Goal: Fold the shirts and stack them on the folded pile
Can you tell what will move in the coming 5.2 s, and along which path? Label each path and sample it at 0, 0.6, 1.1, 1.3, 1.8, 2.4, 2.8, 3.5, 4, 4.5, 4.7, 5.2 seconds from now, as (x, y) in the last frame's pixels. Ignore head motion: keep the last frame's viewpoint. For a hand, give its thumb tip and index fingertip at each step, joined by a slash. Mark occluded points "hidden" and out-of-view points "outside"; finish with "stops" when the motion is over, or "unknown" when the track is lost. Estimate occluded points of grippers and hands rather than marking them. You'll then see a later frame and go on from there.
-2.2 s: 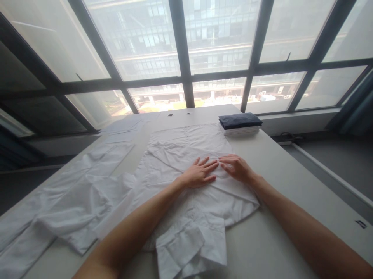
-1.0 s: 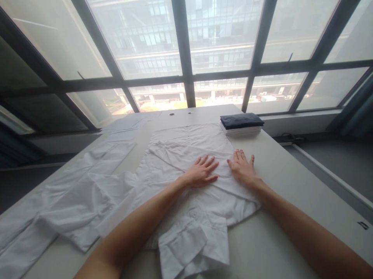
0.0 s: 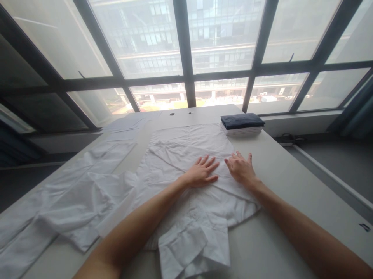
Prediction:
white collared long-sleeve shirt: (192, 176) (191, 176) (191, 176) (191, 176) (192, 178) (192, 178) (192, 178) (192, 178) (192, 178) (196, 180) (195, 181) (201, 174)
right hand: (226, 160)/(227, 162) (229, 158)/(229, 160) (215, 169)/(216, 156) stops

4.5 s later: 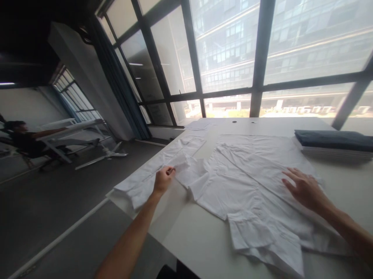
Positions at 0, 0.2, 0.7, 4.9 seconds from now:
left hand: (175, 170)/(176, 172) (195, 155)/(195, 157) (258, 188)/(262, 183) (210, 163)/(211, 159)
right hand: (282, 180)/(279, 173) (263, 180)/(258, 176) (262, 182)/(258, 183) (280, 144)/(285, 138)

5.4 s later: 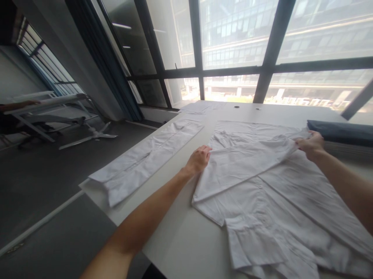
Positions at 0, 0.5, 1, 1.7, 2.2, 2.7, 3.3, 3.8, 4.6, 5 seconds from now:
left hand: (210, 155)/(213, 151) (219, 170)/(216, 158) (227, 182)/(232, 170) (227, 172)/(230, 161) (224, 167)/(226, 158) (219, 161)/(221, 152) (199, 148)/(203, 145) (203, 150)/(203, 151) (224, 169)/(226, 158) (223, 168)/(225, 158)

